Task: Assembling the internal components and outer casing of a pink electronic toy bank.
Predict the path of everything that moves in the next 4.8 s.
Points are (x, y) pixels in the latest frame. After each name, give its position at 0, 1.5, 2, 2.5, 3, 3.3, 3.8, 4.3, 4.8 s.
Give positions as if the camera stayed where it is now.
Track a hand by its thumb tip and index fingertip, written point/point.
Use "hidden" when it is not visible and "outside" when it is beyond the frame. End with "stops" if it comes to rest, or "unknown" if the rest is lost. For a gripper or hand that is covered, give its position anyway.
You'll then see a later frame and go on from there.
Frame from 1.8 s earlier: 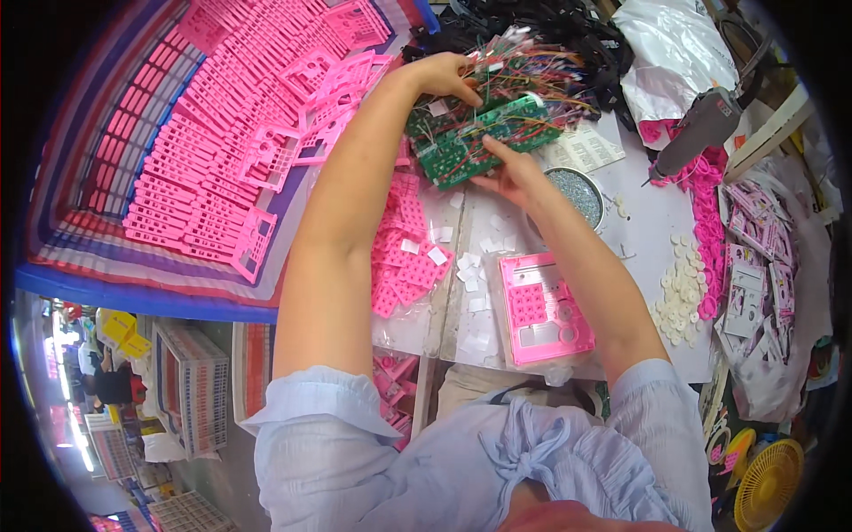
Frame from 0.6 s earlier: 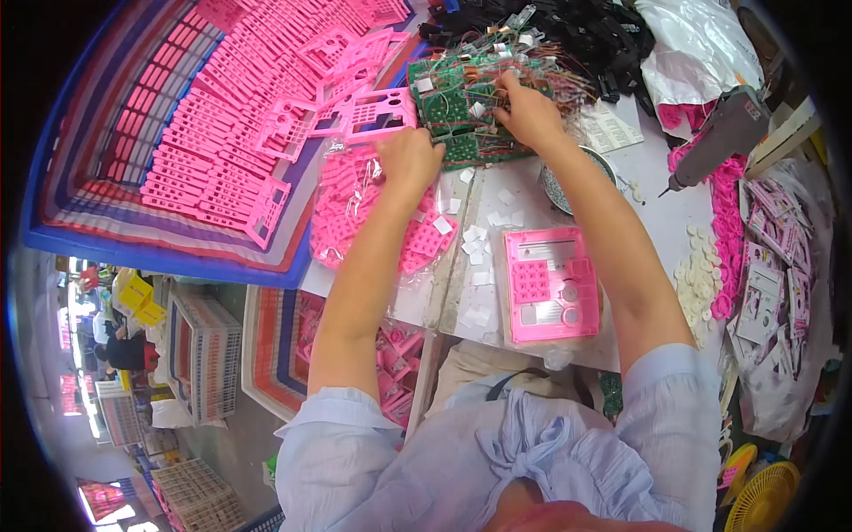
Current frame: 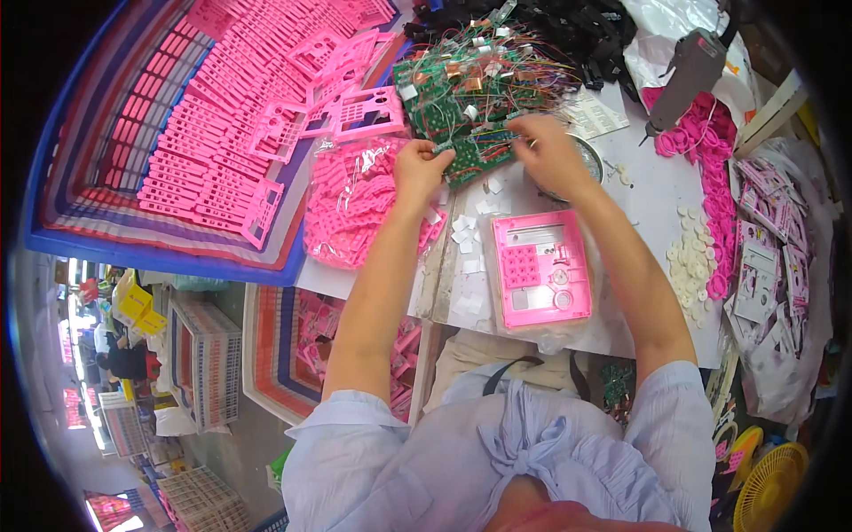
green and brown circuit board with wires: (477, 152) (537, 237) (524, 256) (524, 265) (515, 272) (516, 276) (527, 304) (527, 305) (556, 352)
left hand: (445, 151)/(432, 149) (501, 286)/(483, 259) (515, 277)/(519, 252) (516, 288)/(520, 262) (509, 291)/(513, 263) (509, 294)/(514, 268) (506, 300)/(515, 283) (509, 313)/(522, 297) (533, 367)/(541, 350)
right hand: (518, 143)/(511, 124) (557, 253)/(537, 236) (599, 248)/(584, 251) (578, 253)/(574, 255) (575, 259)/(571, 258) (571, 264)/(570, 262) (559, 290)/(558, 306) (655, 348)/(659, 309) (558, 351)/(541, 314)

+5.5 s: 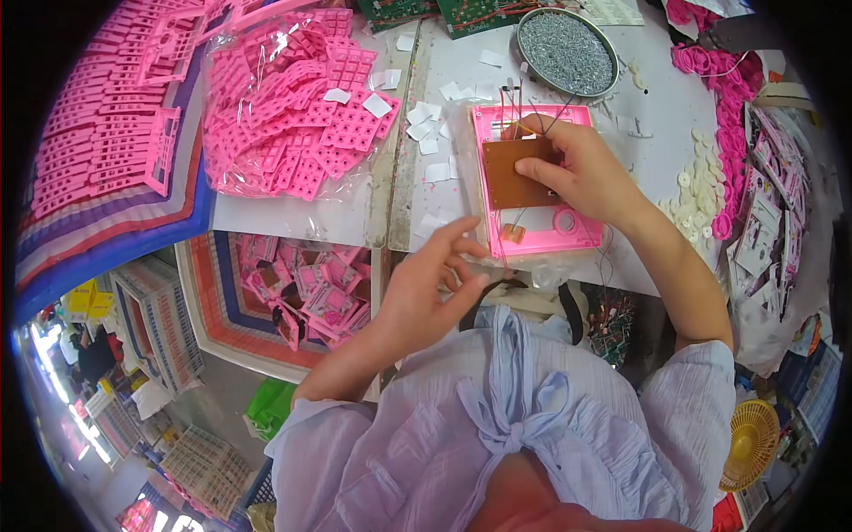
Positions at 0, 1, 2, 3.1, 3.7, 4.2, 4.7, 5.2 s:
gray electric screwdriver: hidden hidden hidden (688, 171) (683, 139) (715, 151) (732, 178) (670, 197)
left hand: (473, 282)/(475, 221) (511, 217)/(511, 178) (537, 115)/(531, 107) (530, 201)/(520, 192) (525, 196)/(517, 192) (524, 198)/(518, 192) (560, 147)/(557, 131) (547, 42)/(540, 43)
right hand: (522, 166)/(511, 134) (527, 224)/(524, 173) (533, 230)/(529, 180) (603, 180)/(589, 129) (584, 132)/(588, 102) (625, 156)/(608, 105) (664, 176)/(649, 122) (563, 205)/(563, 173)

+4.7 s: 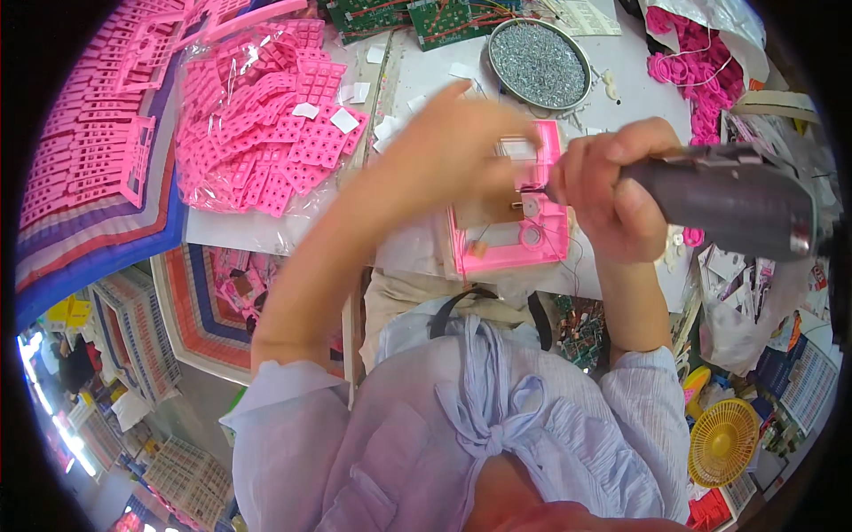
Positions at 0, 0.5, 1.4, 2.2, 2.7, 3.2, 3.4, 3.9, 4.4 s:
gray electric screwdriver: (699, 199) (631, 220) (614, 212) (613, 212) (614, 202) (611, 191) (626, 189) (750, 81) (771, 86)
left hand: (525, 162)/(522, 147) (518, 53)/(511, 54) (484, 271)/(493, 260) (502, 284)/(507, 271) (488, 282)/(494, 266) (462, 240)/(469, 226) (454, 222)/(452, 211) (436, 205)/(435, 198) (457, 227)/(453, 208)
right hand: (627, 198)/(614, 142) (522, 226)/(524, 193) (502, 216)/(504, 191) (498, 212)/(503, 184) (497, 208)/(501, 181) (497, 207)/(498, 191) (492, 187)/(497, 165) (535, 50)/outside (578, 163)/(664, 106)

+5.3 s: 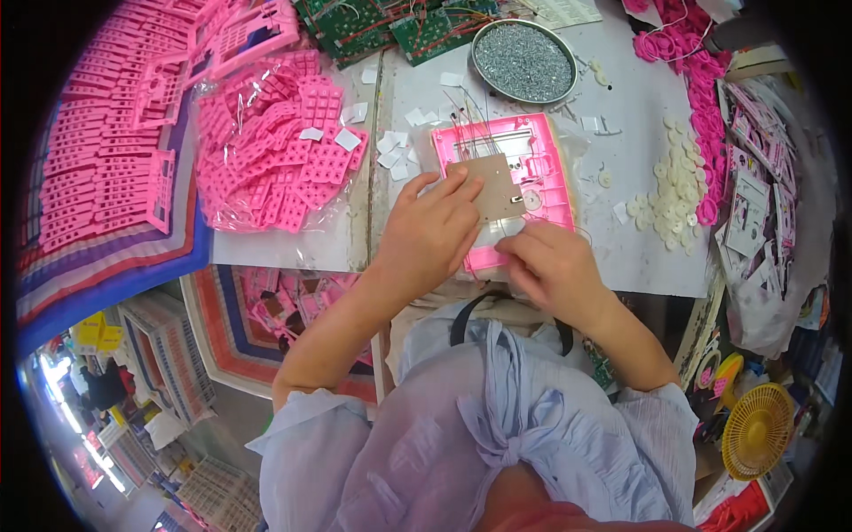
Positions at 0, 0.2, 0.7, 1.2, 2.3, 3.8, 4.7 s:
gray electric screwdriver: (739, 31) (739, 31) (739, 31) (739, 31) hidden (640, 181) (689, 202)
left hand: (470, 226)/(469, 217) (473, 227)/(472, 217) (467, 229)/(465, 220) (452, 248)/(456, 244) (472, 239)/(473, 230) (463, 241)/(465, 239) (479, 228)/(472, 226)
right hand: (509, 260)/(507, 251) (529, 271)/(522, 260) (532, 256)/(536, 235) (503, 262)/(497, 217) outside (495, 206)/(503, 177) (505, 239)/(506, 183)

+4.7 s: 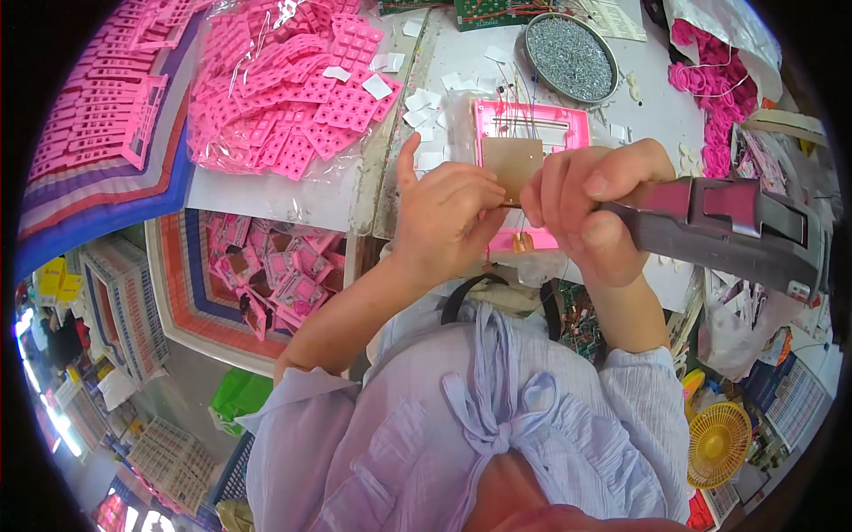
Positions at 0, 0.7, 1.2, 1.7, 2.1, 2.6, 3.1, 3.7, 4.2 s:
gray electric screwdriver: (699, 226) (643, 125) (654, 89) (755, 77) stops
left hand: (501, 209)/(497, 205) (473, 206)/(464, 178) (520, 266)/(519, 245) (513, 250)/(500, 236) (518, 248)/(503, 229) (470, 234)/(456, 229) (527, 223)/(514, 199) (513, 215)/(514, 209) (501, 214)/(506, 204)
right hand: (604, 230)/(600, 174) (503, 119)/(516, 108) (552, 96)/(564, 64) (550, 208)/(545, 166) (545, 207)/(538, 181) (517, 240)/(503, 229) (541, 203)/(541, 196) (539, 211)/(537, 200) (532, 202)/(531, 199)

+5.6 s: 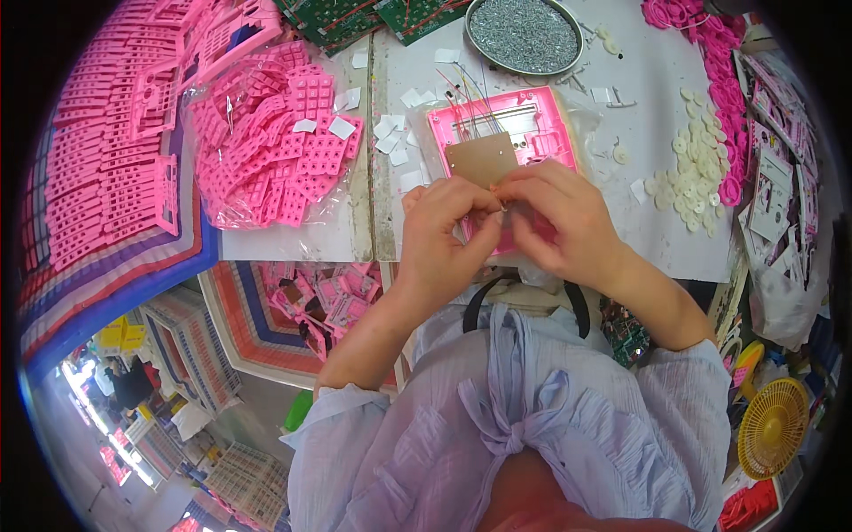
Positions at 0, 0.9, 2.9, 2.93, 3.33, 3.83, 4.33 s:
left hand: (490, 219)/(490, 212) (486, 212)/(488, 198) (541, 241)/(541, 233) (547, 240)/(544, 233) (547, 240)/(542, 231) (546, 208)/(554, 196) (542, 245)/(552, 222)
right hand: (516, 212)/(512, 192) (516, 239)/(509, 219) (605, 243)/(615, 211) (606, 241)/(616, 209) (568, 244)/(570, 226) (579, 245)/(581, 235) (572, 232)/(577, 221)

